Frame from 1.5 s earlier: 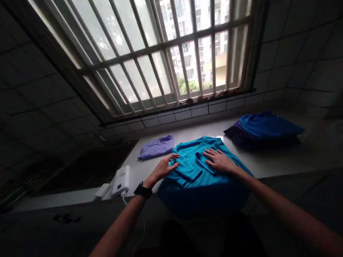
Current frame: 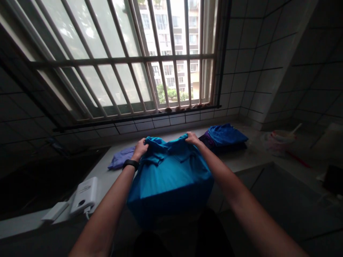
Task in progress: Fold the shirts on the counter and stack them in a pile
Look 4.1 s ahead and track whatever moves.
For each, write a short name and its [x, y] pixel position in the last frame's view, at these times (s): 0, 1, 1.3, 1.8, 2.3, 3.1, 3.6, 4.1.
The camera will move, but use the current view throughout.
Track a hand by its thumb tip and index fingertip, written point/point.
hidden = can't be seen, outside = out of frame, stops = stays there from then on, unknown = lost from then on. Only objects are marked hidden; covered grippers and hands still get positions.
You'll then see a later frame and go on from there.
turquoise T-shirt with white print: [170, 175] [172, 175] [172, 177] [172, 176] [174, 176] [173, 176] [172, 173] [172, 167]
left hand: [152, 144]/[151, 142] [147, 181]/[147, 179] [146, 188]/[146, 187] [146, 187]/[147, 185] [146, 187]/[148, 185] [146, 186]/[148, 186] [145, 188]/[151, 184] [158, 185]/[156, 176]
right hand: [188, 140]/[185, 138] [202, 169]/[199, 168] [208, 177]/[203, 175] [200, 170]/[200, 175] [200, 173]/[202, 174] [203, 166]/[203, 160] [200, 163]/[193, 161] [175, 194]/[172, 182]

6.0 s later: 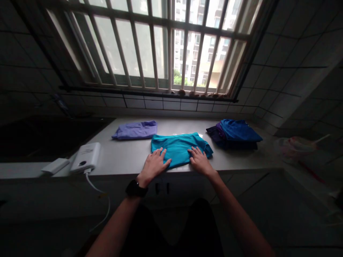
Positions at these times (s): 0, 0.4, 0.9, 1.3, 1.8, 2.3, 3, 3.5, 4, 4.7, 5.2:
turquoise T-shirt with white print: [181, 148] [175, 148] [174, 152] [172, 152] [171, 150] [173, 146] [135, 129] stops
left hand: [170, 159]/[166, 151] [180, 163]/[169, 156] [157, 175]/[163, 161] [151, 151]/[157, 148] [163, 149]/[154, 148] [173, 144]/[170, 141] [132, 128]/[127, 126] [138, 116]/[135, 108] [147, 129]/[145, 129] [160, 153]/[160, 151] [157, 154]/[157, 153]
right hand: [191, 157]/[187, 150] [191, 149]/[184, 145] [182, 177]/[172, 169] [187, 153]/[186, 155] [183, 152]/[182, 147] [184, 151]/[182, 145] [184, 151]/[183, 145] [183, 152]/[183, 146] [183, 153]/[183, 146] [183, 153]/[182, 148] [192, 147]/[188, 144]

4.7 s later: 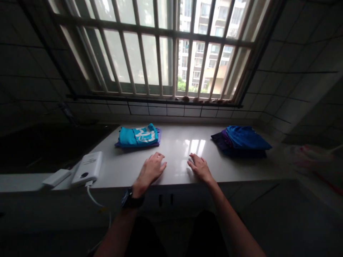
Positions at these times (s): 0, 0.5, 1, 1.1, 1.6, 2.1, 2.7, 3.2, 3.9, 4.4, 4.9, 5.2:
blue Yantai Marathon T-shirt: [247, 138] [247, 138] [246, 136] [246, 134] [242, 133] [241, 136] [251, 110] [177, 117] [173, 161] [179, 162] stops
left hand: [164, 162]/[165, 159] [161, 163]/[161, 161] [161, 163]/[161, 161] [161, 163]/[161, 161] [161, 163]/[161, 161] [160, 162]/[161, 161] [160, 162]/[161, 161] [162, 163]/[160, 156] [157, 163]/[161, 160] [160, 161]/[151, 149] [164, 169]/[165, 168] [163, 168]/[164, 156]
right hand: [189, 162]/[187, 155] [198, 155]/[194, 151] [231, 140]/[232, 137] [232, 138]/[233, 137] [246, 123]/[246, 128] [245, 142]/[242, 137] [263, 86]/[264, 85] [210, 65]/[211, 67] [185, 162]/[184, 159] [198, 152]/[195, 152] [205, 150]/[203, 154] [203, 150]/[202, 155]

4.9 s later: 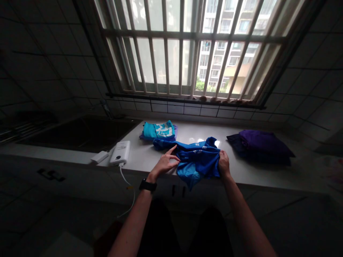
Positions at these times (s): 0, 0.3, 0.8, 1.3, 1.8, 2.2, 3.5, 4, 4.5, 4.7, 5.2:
blue Yantai Marathon T-shirt: [194, 159] [194, 160] [194, 160] [193, 160] [194, 160] [194, 160] [195, 166] [190, 188] [191, 188] [193, 169] [193, 172]
left hand: [179, 162]/[180, 162] [178, 162]/[179, 151] [180, 163]/[181, 162] [176, 158]/[176, 151] [177, 159]/[176, 157] [176, 156]/[174, 154] [176, 156]/[174, 160] [161, 192]/[162, 181] [153, 152]/[156, 154] [165, 126]/[163, 131] [183, 156]/[182, 150]
right hand: [219, 149]/[218, 154] [217, 149]/[216, 154] [217, 149]/[216, 154] [216, 150]/[214, 154] [215, 150]/[213, 153] [216, 150]/[214, 154] [215, 154]/[211, 158] [222, 185]/[217, 180] [251, 184]/[241, 179] [238, 154]/[232, 152] [204, 160]/[204, 152]

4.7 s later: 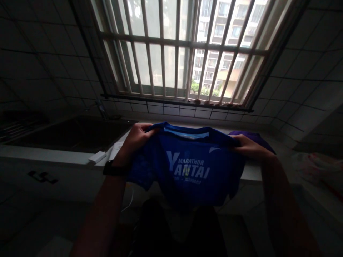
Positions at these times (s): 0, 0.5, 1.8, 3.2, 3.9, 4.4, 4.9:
blue Yantai Marathon T-shirt: [188, 166] [188, 170] [188, 173] [187, 172] [187, 172] stops
left hand: [163, 128]/[161, 132] [178, 156]/[178, 150] [181, 153]/[177, 145] [180, 152]/[178, 145] [181, 152]/[178, 145] [181, 152]/[178, 145] [181, 152]/[175, 144]
right hand: [226, 152]/[221, 151] [198, 159]/[198, 152] [216, 157]/[219, 151] [224, 166]/[221, 157] [238, 170]/[239, 165] [210, 162]/[209, 155] [209, 160]/[214, 154]

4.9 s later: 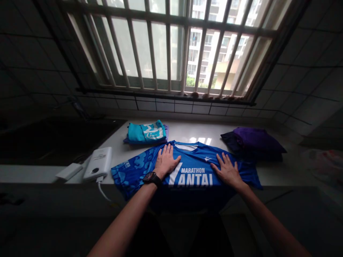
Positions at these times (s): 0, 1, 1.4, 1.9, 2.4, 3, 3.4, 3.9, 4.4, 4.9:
right hand: [212, 163]/[217, 154] [237, 158]/[236, 152] [247, 162]/[249, 163] [223, 150]/[216, 150] [206, 166]/[205, 156] [204, 162]/[204, 153] [204, 163]/[203, 153] [203, 162]/[203, 153] [203, 162]/[202, 153] [212, 155]/[208, 149]

